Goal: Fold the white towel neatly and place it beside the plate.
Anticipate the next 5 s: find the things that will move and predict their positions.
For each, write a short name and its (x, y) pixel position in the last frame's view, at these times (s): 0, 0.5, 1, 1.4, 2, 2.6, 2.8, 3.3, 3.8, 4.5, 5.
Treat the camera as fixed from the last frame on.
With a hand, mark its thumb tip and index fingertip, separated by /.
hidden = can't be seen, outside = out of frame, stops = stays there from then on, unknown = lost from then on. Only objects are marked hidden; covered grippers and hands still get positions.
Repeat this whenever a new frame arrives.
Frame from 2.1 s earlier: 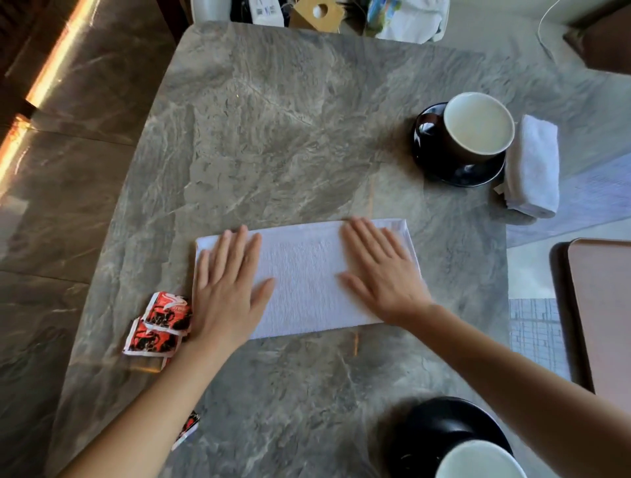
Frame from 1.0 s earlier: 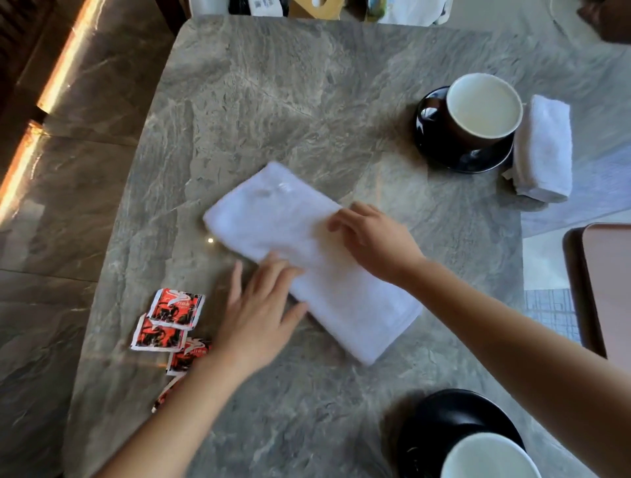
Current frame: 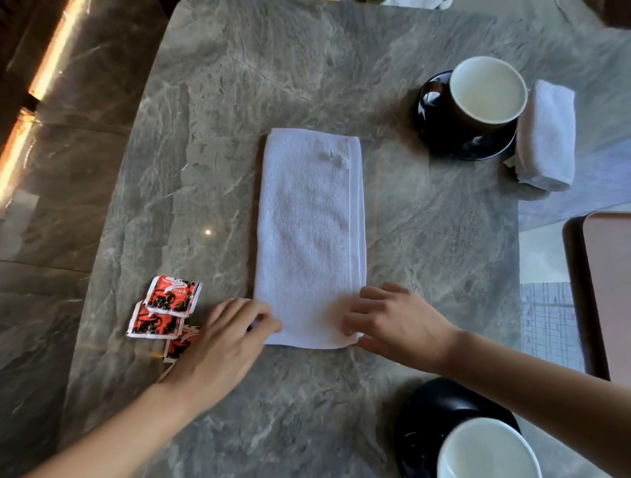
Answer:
white towel: (312, 239) (311, 225) (312, 294) (313, 263) (311, 253) (308, 256) (306, 255) (310, 255) (311, 252) (322, 286) (316, 281)
left hand: (257, 342)/(276, 332) (259, 294)/(268, 285) (267, 301)/(281, 305) (271, 238)/(270, 217) (293, 256)/(294, 219) (302, 285)/(276, 223) (305, 284)/(277, 222) (282, 317)/(280, 279) (264, 295)/(275, 267) (313, 334)/(312, 325) (285, 297)/(272, 320)
right hand: (361, 349)/(358, 337) (352, 290)/(355, 283) (349, 305)/(365, 323) (357, 215)/(360, 208) (321, 250)/(320, 209) (322, 272)/(335, 222) (322, 272)/(334, 223) (339, 320)/(339, 290) (358, 273)/(352, 267) (343, 232)/(342, 219) (336, 222)/(332, 220)

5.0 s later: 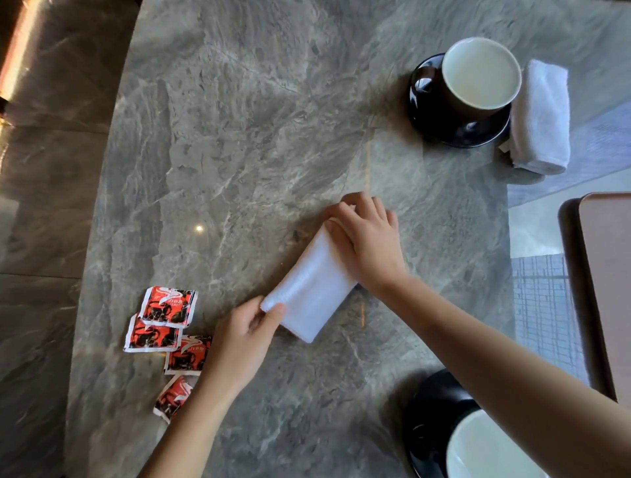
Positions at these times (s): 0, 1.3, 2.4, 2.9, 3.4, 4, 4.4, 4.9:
white towel: (315, 283) (320, 274) (386, 304) outside outside (598, 458) (586, 459) outside
left hand: (285, 302)/(273, 325) (325, 373)/(319, 314) (365, 307)/(366, 288) outside outside outside outside outside
right hand: (332, 220)/(328, 218) (329, 217)/(319, 196) (387, 289)/(381, 275) outside/(593, 277) (577, 399)/(576, 377) (550, 386)/(552, 374) (545, 390)/(544, 375) (471, 328)/(467, 323)

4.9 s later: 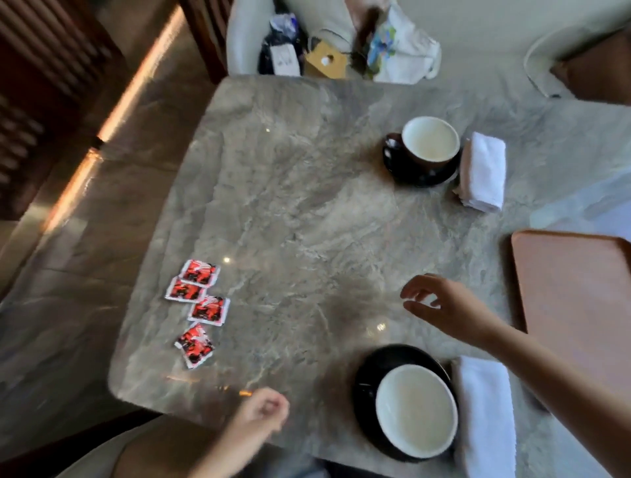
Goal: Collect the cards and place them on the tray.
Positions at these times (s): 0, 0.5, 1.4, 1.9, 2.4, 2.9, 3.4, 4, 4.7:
red and black card packet: (199, 272) (199, 272) (199, 272) (221, 280) (170, 328) (154, 354) (160, 360) hidden hidden
red and black card packet: (185, 291) (185, 291) (185, 291) (185, 291) (185, 291) (186, 289) (177, 300) (248, 355) (488, 356)
red and black card packet: (209, 309) (206, 311) (190, 333) (168, 350) (160, 336) (146, 338) (150, 346) hidden hidden
red and black card packet: (194, 345) (197, 340) (193, 352) (166, 344) (152, 348) (133, 335) (140, 357) hidden hidden
left hand: (292, 415)/(285, 413) (207, 341)/(190, 331) (184, 337)/(194, 331) (156, 349)/(147, 328) (150, 327)/(163, 319) (148, 340)/(145, 321) (127, 330)/(159, 331) (273, 331)/(282, 330) (512, 337)/(524, 345)
right hand: (406, 306)/(403, 301) (203, 304)/(214, 287) (186, 340)/(177, 326) (219, 282)/(220, 268) (171, 320)/(164, 321) (190, 287)/(178, 265) (184, 293)/(179, 291) (241, 373)/(235, 279) (487, 369)/(480, 279)

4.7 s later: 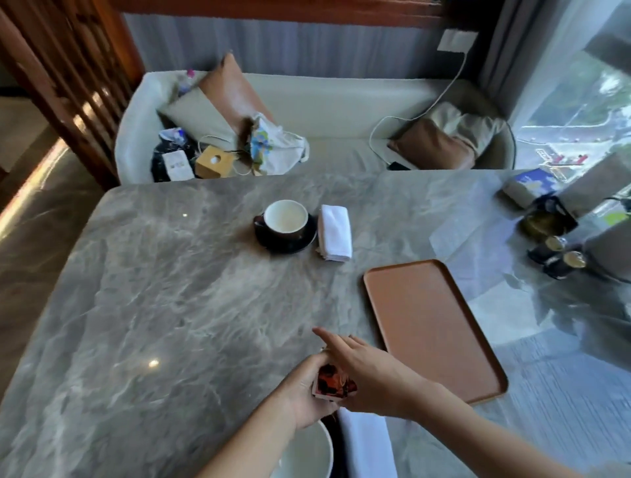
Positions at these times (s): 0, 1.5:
red and black card packet: (333, 381) (384, 276)
left hand: (348, 360)/(354, 364) (387, 272)/(384, 282)
right hand: (337, 393)/(314, 321) (377, 278)/(392, 268)

